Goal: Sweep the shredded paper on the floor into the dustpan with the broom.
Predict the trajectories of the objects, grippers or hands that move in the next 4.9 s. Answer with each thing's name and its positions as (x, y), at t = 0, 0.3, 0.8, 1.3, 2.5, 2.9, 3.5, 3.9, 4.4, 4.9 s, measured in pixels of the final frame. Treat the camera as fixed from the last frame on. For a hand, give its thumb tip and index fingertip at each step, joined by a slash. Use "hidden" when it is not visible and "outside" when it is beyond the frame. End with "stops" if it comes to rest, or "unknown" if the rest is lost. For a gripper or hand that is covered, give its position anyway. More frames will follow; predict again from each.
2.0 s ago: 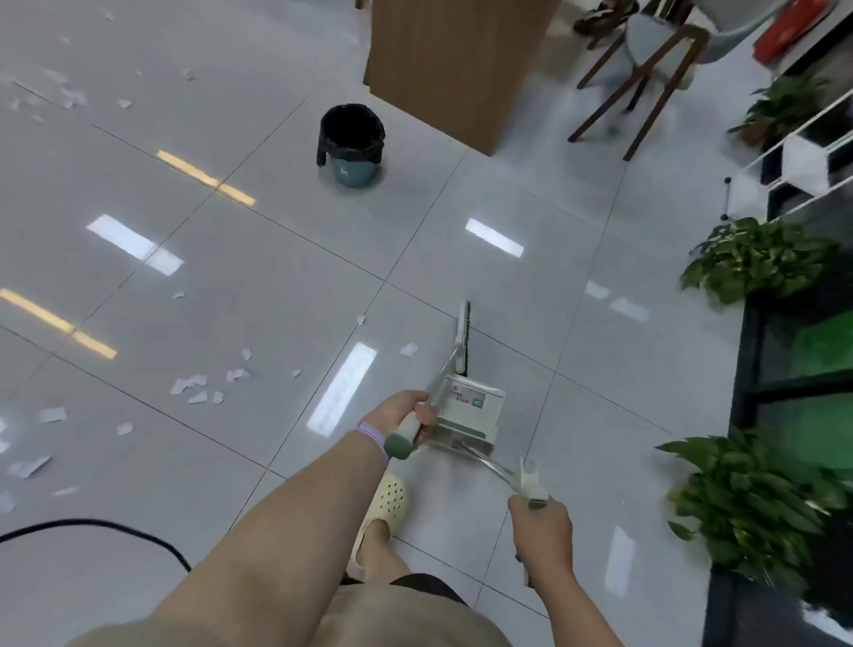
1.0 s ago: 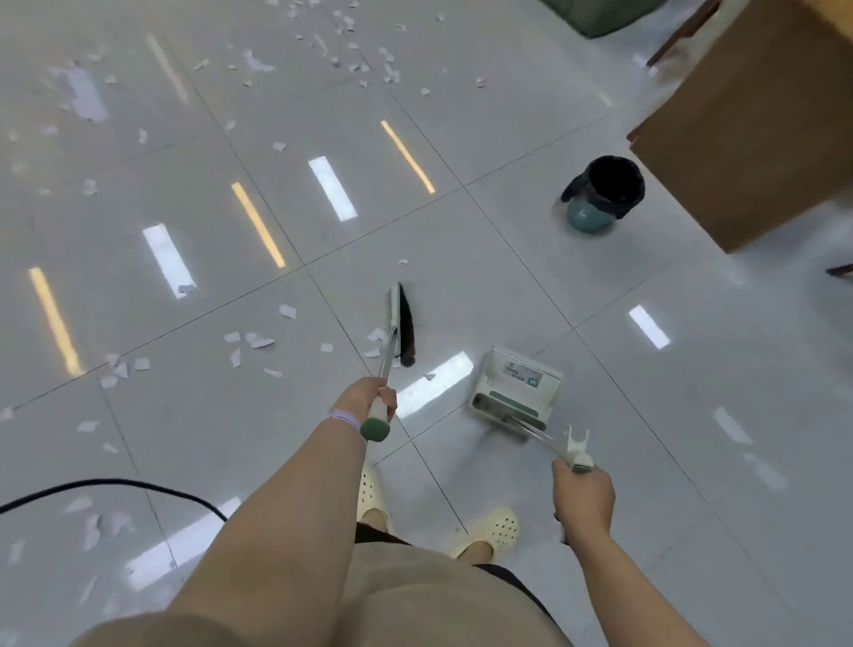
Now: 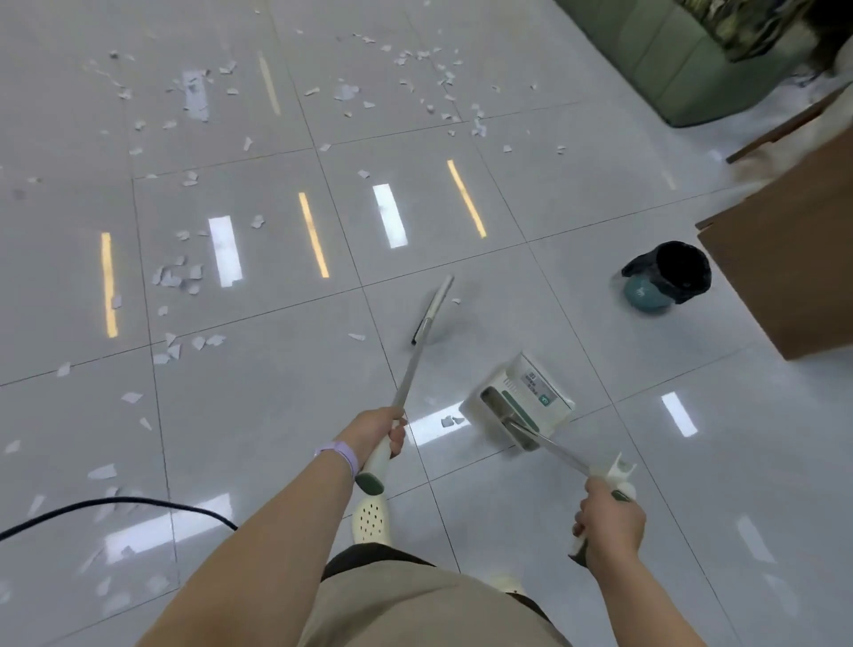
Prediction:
white and green broom: (414, 358) (512, 382) (460, 419) (284, 360) (562, 277) (529, 261) (369, 216) (263, 177) (438, 97) (560, 48)
white long-handled dustpan: (522, 406) (581, 462) (533, 468) (445, 410) (575, 349) (617, 313) (513, 247) (397, 201) (457, 143) (586, 96)
left hand: (403, 418)/(404, 428) (483, 427)/(482, 441) (419, 425)/(422, 442) (265, 399)/(259, 400) (542, 312)/(544, 314) (511, 284)/(511, 288) (368, 246)/(369, 247) (292, 215)/(295, 216) (430, 146)/(429, 148) (544, 96)/(540, 85)
right hand: (587, 487)/(588, 497) (608, 514)/(600, 521) (575, 515)/(570, 522) (490, 460)/(487, 468) (613, 360)/(619, 361) (637, 337)/(651, 336) (534, 268)/(540, 267) (471, 231)/(479, 224) (497, 175)/(500, 180) (601, 134)/(607, 134)

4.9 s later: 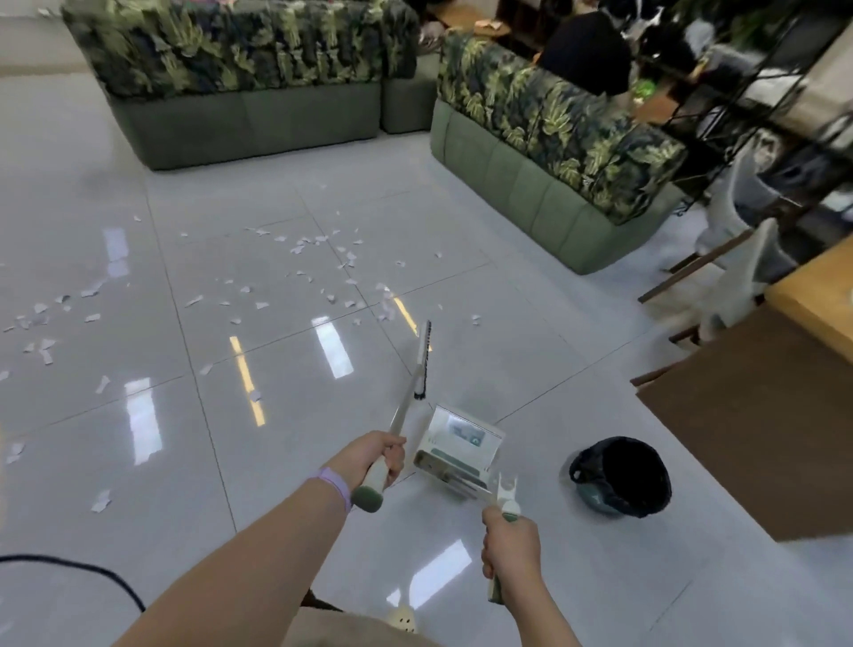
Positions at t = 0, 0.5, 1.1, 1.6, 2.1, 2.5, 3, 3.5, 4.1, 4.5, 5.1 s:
white and green broom: (413, 384) (458, 319) (486, 245) (522, 235) (480, 231) (392, 231) (278, 199) (402, 151) (479, 152) (436, 154) (298, 160)
white long-handled dustpan: (457, 455) (484, 362) (506, 287) (551, 249) (546, 234) (483, 220) (407, 186) (438, 108) (499, 70) (475, 87) (371, 70)
left hand: (403, 449)/(392, 445) (449, 367)/(443, 360) (475, 273)/(469, 265) (516, 259)/(513, 253) (472, 249)/(471, 245) (394, 256)/(392, 251) (297, 232)/(297, 226) (398, 190)/(394, 187) (475, 175)/(472, 171) (434, 173)/(433, 170) (313, 181)/(314, 176)
right hand: (487, 521)/(493, 531) (509, 415)/(516, 416) (520, 325)/(521, 324) (569, 280)/(570, 281) (559, 251)/(561, 252) (508, 232)/(510, 235) (451, 189)/(456, 185) (486, 111)/(494, 107) (531, 118)/(543, 115) (505, 123)/(515, 121) (415, 103)/(424, 102)

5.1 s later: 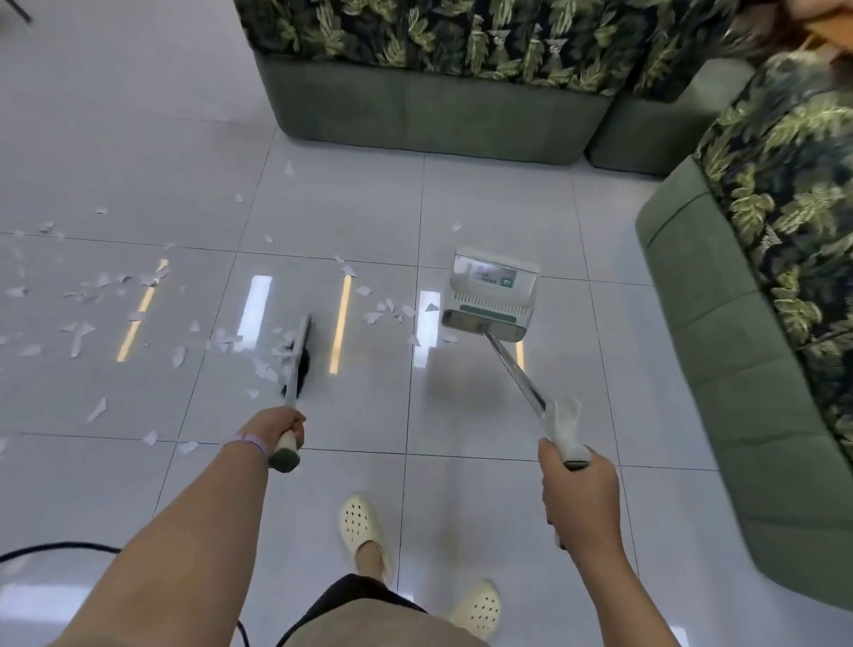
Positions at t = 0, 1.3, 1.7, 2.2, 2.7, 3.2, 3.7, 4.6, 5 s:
white and green broom: (293, 374) (485, 260) (352, 252) (463, 176) (538, 163) (431, 162) (325, 153) (508, 76) (488, 92)
white long-handled dustpan: (489, 300) (588, 153) (576, 115) (560, 56) (557, 38) (524, 53) (409, 34) outside (561, 17)
left hand: (299, 425)/(299, 423) (478, 295)/(477, 290) (388, 299)/(392, 292) (458, 227)/(456, 223) (522, 187)/(519, 181) (384, 180)/(388, 182) (326, 186)/(325, 184) (489, 102)/(490, 101) (469, 112)/(469, 110)
right hand: (543, 445)/(562, 477) (604, 227)/(610, 241) (609, 189)/(617, 201) (591, 136)/(600, 155) (593, 116)/(601, 123) (531, 106)/(535, 113) (464, 90)/(471, 88) (563, 33)/(569, 34) (561, 49)/(564, 52)

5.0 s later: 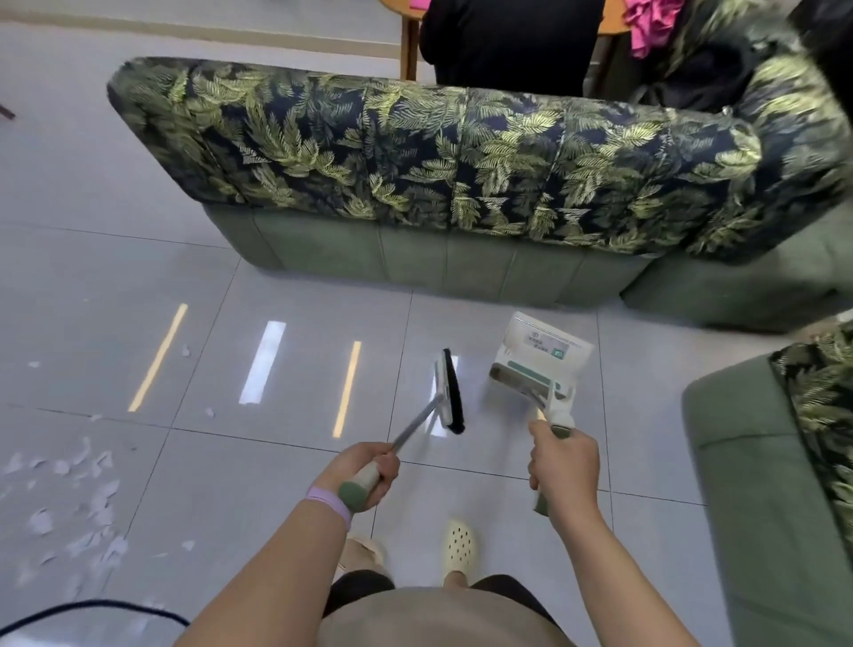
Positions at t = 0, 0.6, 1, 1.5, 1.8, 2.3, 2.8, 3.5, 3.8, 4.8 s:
white and green broom: (429, 410) (156, 451) outside outside (81, 307) outside outside outside outside outside
white long-handled dustpan: (540, 363) (220, 390) (6, 402) (60, 316) (112, 258) (67, 238) outside outside outside outside
left hand: (392, 453)/(391, 454) (108, 523)/(103, 526) outside (21, 437)/(20, 439) (87, 348)/(80, 346) (27, 322)/(8, 315) outside outside outside outside
right hand: (536, 428)/(538, 445) (268, 413)/(271, 429) (137, 417)/(144, 424) (126, 324)/(130, 331) (138, 248)/(146, 258) (87, 222)/(92, 230) outside outside outside outside

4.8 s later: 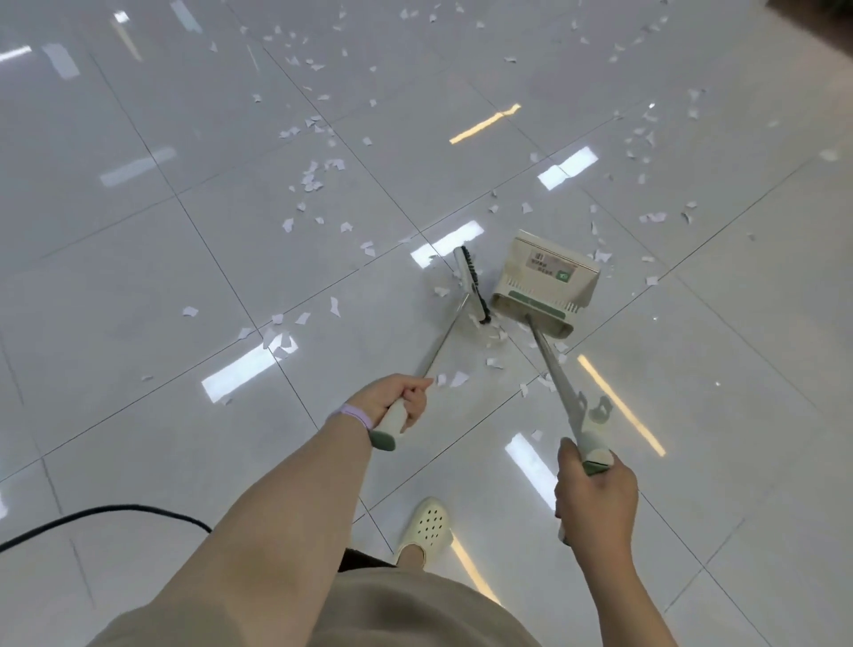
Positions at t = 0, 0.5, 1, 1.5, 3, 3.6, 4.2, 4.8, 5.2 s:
white and green broom: (456, 317) (259, 365) (22, 416) (115, 335) (30, 249) (187, 118) (135, 86) (236, 50) outside
white long-handled dustpan: (542, 289) (458, 307) (198, 312) (167, 239) (156, 109) (151, 7) outside outside outside
left hand: (430, 387)/(423, 390) (270, 422)/(257, 430) (88, 454)/(87, 450) (182, 370)/(182, 364) (89, 272)/(83, 261) (180, 178)/(165, 161) (147, 136)/(146, 127) (287, 80)/(282, 63) (341, 39)/(331, 19)
right hand: (566, 445)/(576, 477) (458, 395)/(459, 419) (264, 361)/(269, 378) (247, 303)/(243, 329) (230, 138)/(234, 124) (204, 71)/(197, 65) (238, 22)/(239, 19) outside outside

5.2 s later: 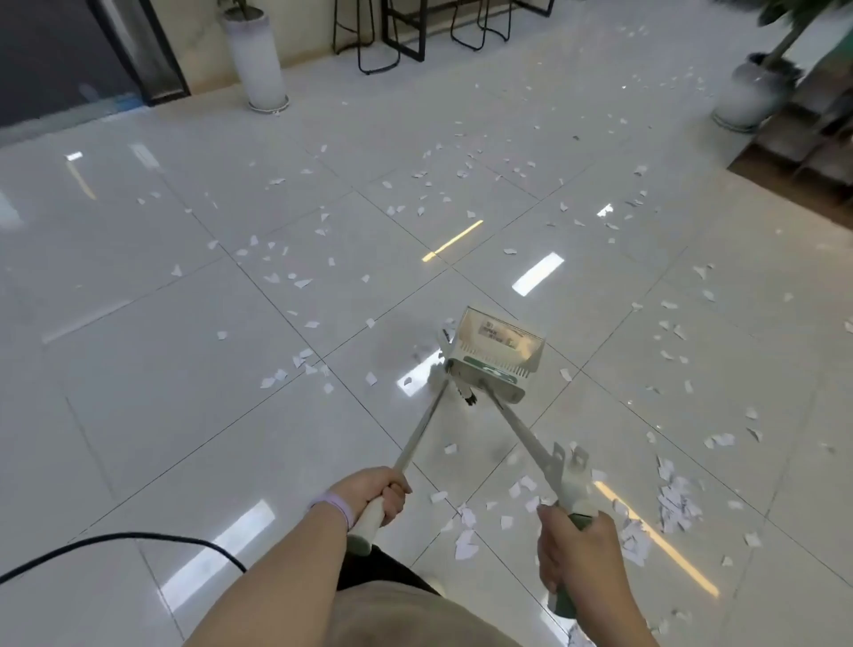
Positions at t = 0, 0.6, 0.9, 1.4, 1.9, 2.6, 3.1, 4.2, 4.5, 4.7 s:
white and green broom: (431, 411) (412, 376) (378, 389) (384, 358) (385, 357) (409, 379) (478, 406) (386, 520) (402, 361) (399, 334)
white long-handled dustpan: (493, 359) (451, 284) (380, 300) (330, 335) (358, 357) (358, 352) (396, 383) (419, 377) (381, 319) (346, 290)
left hand: (403, 501)/(390, 491) (398, 437)/(389, 440) (368, 395)/(367, 428) (350, 375)/(356, 386) (359, 405)/(353, 414) (372, 363)/(380, 363) (401, 374)/(384, 402) (393, 347)/(388, 350) (349, 303)/(347, 305) (326, 298)/(333, 300)
right hand: (541, 517)/(567, 542) (453, 392)/(456, 399) (377, 392)/(382, 393) (310, 375)/(314, 388) (310, 429)/(338, 436) (378, 428)/(378, 449) (471, 444)/(471, 457) (337, 474)/(341, 481) (331, 395)/(338, 399) (335, 385)/(340, 390)

